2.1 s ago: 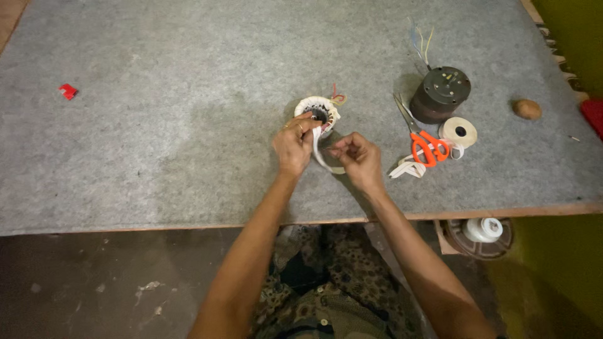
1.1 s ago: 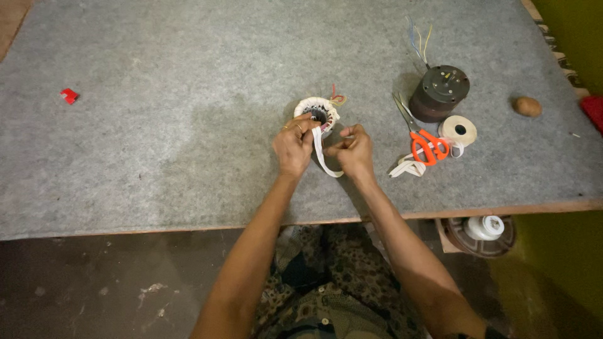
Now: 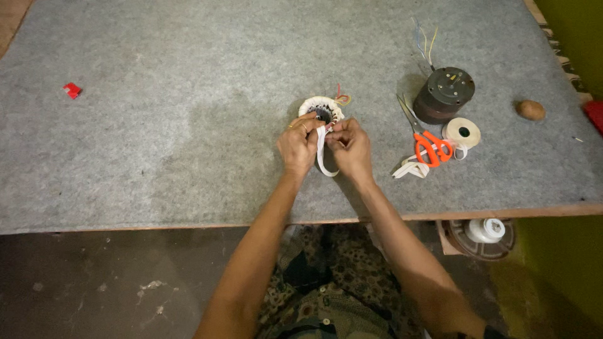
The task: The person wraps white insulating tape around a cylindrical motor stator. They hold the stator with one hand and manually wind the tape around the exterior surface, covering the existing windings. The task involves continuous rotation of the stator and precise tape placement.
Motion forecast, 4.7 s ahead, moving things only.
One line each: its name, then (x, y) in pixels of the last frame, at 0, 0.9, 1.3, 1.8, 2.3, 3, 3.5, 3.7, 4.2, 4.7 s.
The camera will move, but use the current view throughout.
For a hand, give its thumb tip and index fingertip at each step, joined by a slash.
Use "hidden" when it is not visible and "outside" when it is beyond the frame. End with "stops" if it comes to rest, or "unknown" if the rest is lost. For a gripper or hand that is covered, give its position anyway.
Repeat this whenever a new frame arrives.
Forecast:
strip of white insulating tape: (320, 156) (319, 153) (320, 159) (325, 152) (326, 153) (328, 153) (324, 148) (322, 147) (332, 108) (328, 117)
right hand: (330, 140)/(335, 130) (326, 144)/(330, 136) (331, 145)/(332, 135) (327, 139)/(332, 113) (330, 136)/(319, 118) (329, 129)/(322, 128) (322, 115)/(323, 112) (325, 111)/(328, 104) (344, 75)/(355, 73) (326, 153)/(328, 141)

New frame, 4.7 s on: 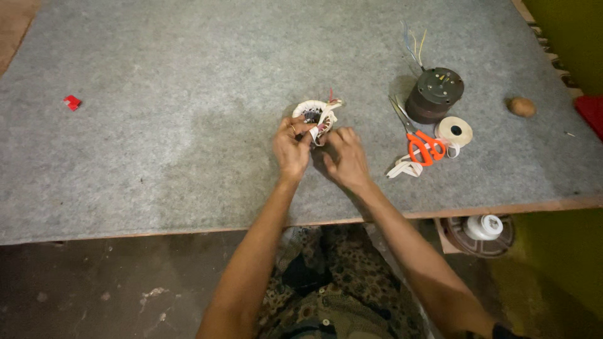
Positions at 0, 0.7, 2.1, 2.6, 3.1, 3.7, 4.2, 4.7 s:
right hand: (323, 155)/(324, 142) (318, 146)/(327, 152) (318, 114)/(319, 108) (319, 107)/(328, 101) (332, 111)/(335, 110) (319, 142)/(325, 137) (320, 140)/(327, 140) (321, 147)/(332, 138)

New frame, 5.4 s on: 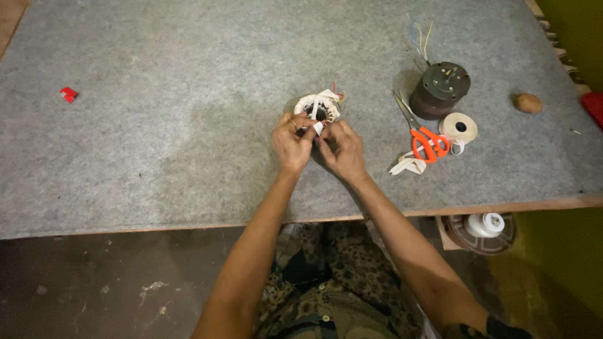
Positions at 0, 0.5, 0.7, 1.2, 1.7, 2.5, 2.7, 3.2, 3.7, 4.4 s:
strip of white insulating tape: (316, 112) (317, 113) (318, 113) (317, 113) (318, 112) (319, 131) stops
left hand: (314, 127)/(313, 120) (316, 126)/(314, 119) (319, 127)/(314, 120) (315, 129)/(314, 121) (314, 131)/(314, 122) (312, 133)/(313, 125) (311, 136)/(314, 126) (323, 139)/(316, 141) (320, 137)/(322, 142) (315, 142)/(316, 138)
right hand: (319, 140)/(327, 136) (321, 138)/(328, 138) (320, 136)/(327, 139) (316, 150)/(324, 151) (326, 116)/(326, 111) (319, 126)/(316, 121) stops

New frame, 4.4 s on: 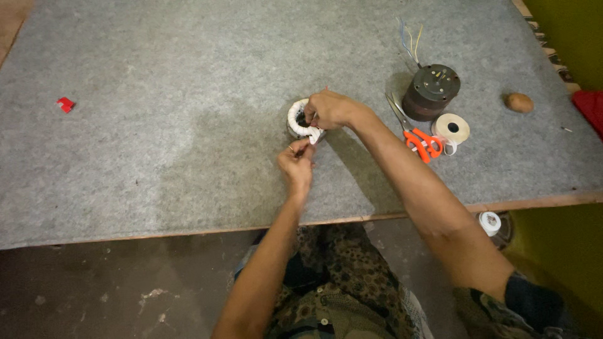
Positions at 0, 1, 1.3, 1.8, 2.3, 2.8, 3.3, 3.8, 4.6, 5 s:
strip of white insulating tape: (314, 135) (314, 132) (316, 130) (315, 129) (312, 128) (310, 117) (313, 115) (315, 105) (305, 106) (308, 104)
left hand: (311, 146)/(312, 141) (311, 144)/(310, 140) (319, 143)/(313, 137) (317, 141)/(312, 138) (312, 142)/(308, 140) (310, 143)/(306, 142) (300, 122)/(299, 91) (309, 123)/(323, 102) (306, 97)/(304, 93) (313, 94)/(306, 97)
right hand: (316, 126)/(310, 123) (313, 124)/(310, 117) (311, 124)/(311, 114) (310, 124)/(313, 115) (311, 118)/(311, 113) (310, 112)/(312, 104) (310, 101)/(306, 99) (312, 78)/(311, 76) (311, 121)/(312, 109) (304, 126)/(317, 123)

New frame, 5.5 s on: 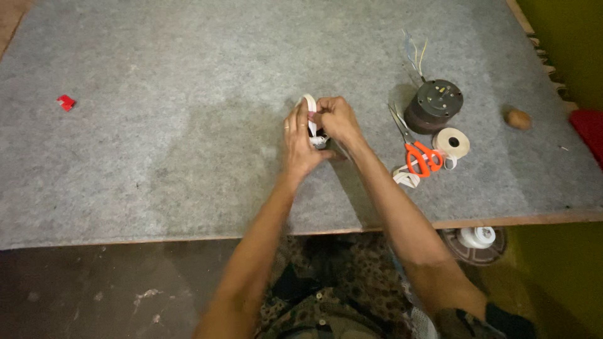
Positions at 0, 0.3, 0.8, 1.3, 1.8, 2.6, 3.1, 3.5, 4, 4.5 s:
strip of white insulating tape: (312, 111) (315, 112) (320, 112) (322, 114) (321, 114) (322, 116) (323, 114) (320, 117) (318, 115) (326, 118)
left hand: (334, 154)/(302, 101) (332, 139)/(310, 104) (329, 140)/(313, 103) (326, 148)/(307, 95) (332, 146)/(301, 105) (325, 139)/(317, 125) (327, 142)/(320, 123) (322, 135)/(320, 129) (320, 132)/(315, 122) (315, 123)/(307, 118)
right hand: (309, 112)/(314, 119) (313, 105)/(317, 114) (319, 98)/(321, 111) (323, 103)/(328, 115) (321, 107)/(324, 117) (324, 102)/(330, 115) (326, 100)/(329, 111) (319, 109)/(322, 116) (318, 104)/(319, 105) (352, 112)/(352, 108)

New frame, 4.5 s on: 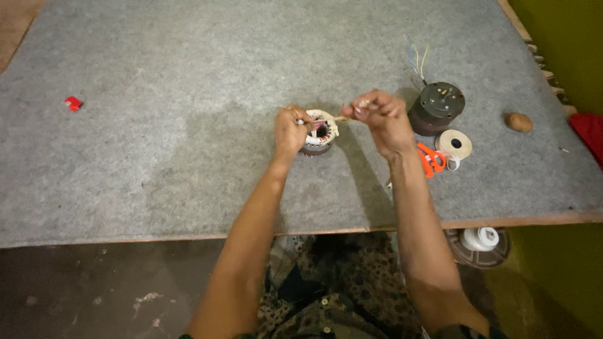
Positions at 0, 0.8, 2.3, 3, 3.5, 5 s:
strip of white insulating tape: (330, 120) (330, 140) (326, 131) stops
right hand: (356, 113)/(356, 109) (355, 180)/(332, 169) (345, 158)/(341, 153) (336, 157)/(341, 156) (335, 155)/(340, 154) (313, 151)/(322, 149)

